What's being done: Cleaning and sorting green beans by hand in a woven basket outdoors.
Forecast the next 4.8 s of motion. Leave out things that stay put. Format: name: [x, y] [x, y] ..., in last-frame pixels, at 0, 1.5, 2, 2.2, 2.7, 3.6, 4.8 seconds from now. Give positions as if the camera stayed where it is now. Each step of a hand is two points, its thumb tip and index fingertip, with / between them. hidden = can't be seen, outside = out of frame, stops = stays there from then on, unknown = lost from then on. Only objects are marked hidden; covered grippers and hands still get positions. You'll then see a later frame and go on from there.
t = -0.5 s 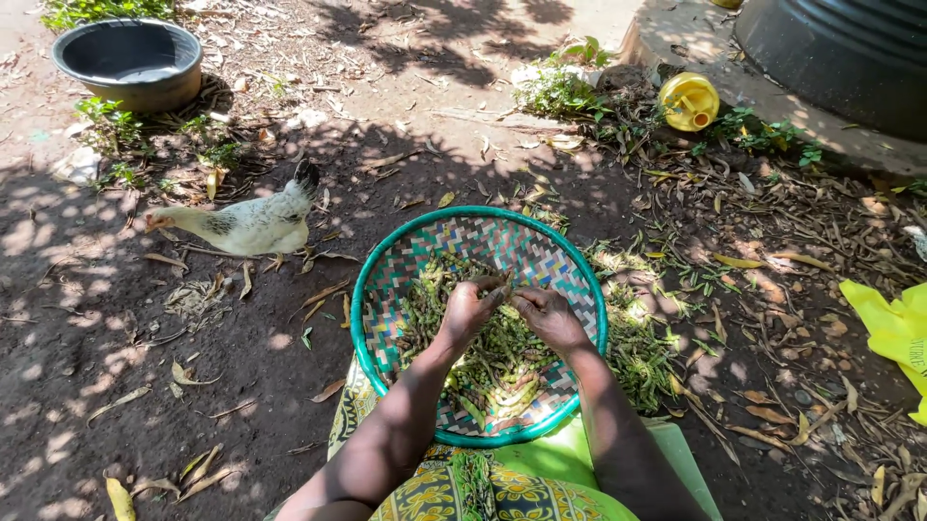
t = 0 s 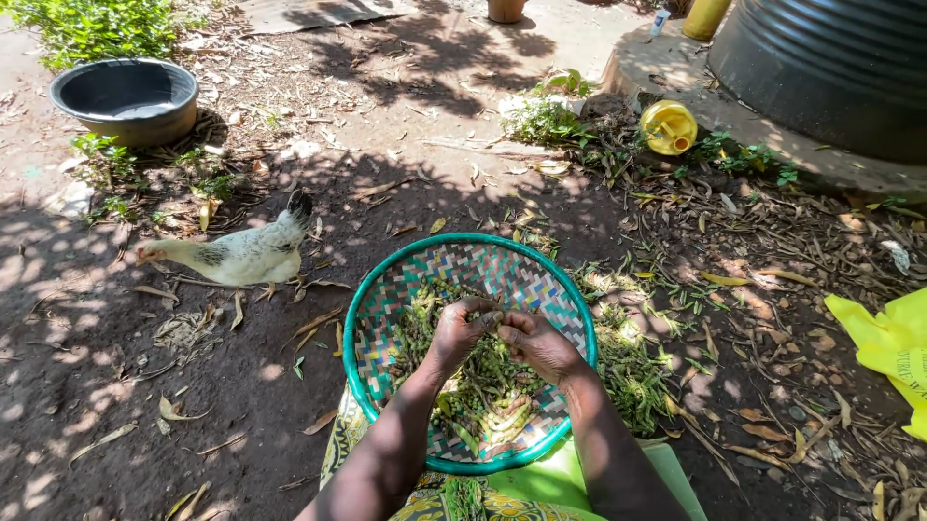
green bean pod: hidden [489, 296] [505, 306] [511, 303] [507, 312] [490, 316] [491, 318]
left hand: [497, 315]/[500, 310] [481, 305]/[490, 315] [497, 317]/[502, 327] [503, 319]/[502, 331] [495, 323]/[496, 328] [501, 314]/[507, 313] [489, 325]/[501, 328]
right hand: [501, 327]/[495, 331] [566, 290]/[619, 246] [528, 326]/[514, 311] [511, 309]/[510, 310] [513, 312]/[505, 313] [506, 325]/[492, 303] [497, 318]/[494, 316]

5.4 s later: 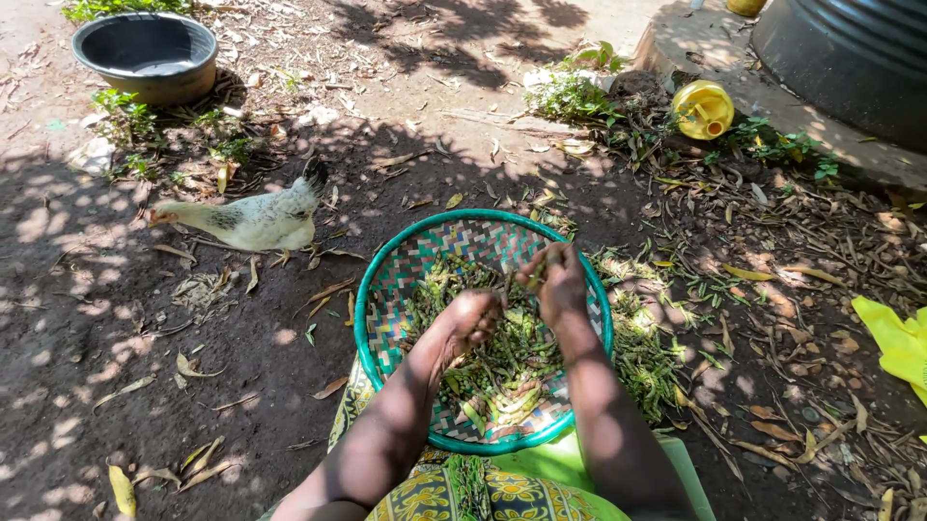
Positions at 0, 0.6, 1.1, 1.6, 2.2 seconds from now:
green bean pod: hidden [502, 296] [518, 284] [519, 289] [512, 292]
right hand: [549, 253]/[544, 255] [518, 309]/[520, 289] [526, 281]/[543, 265] [528, 279]/[520, 291] [525, 284]/[523, 290]

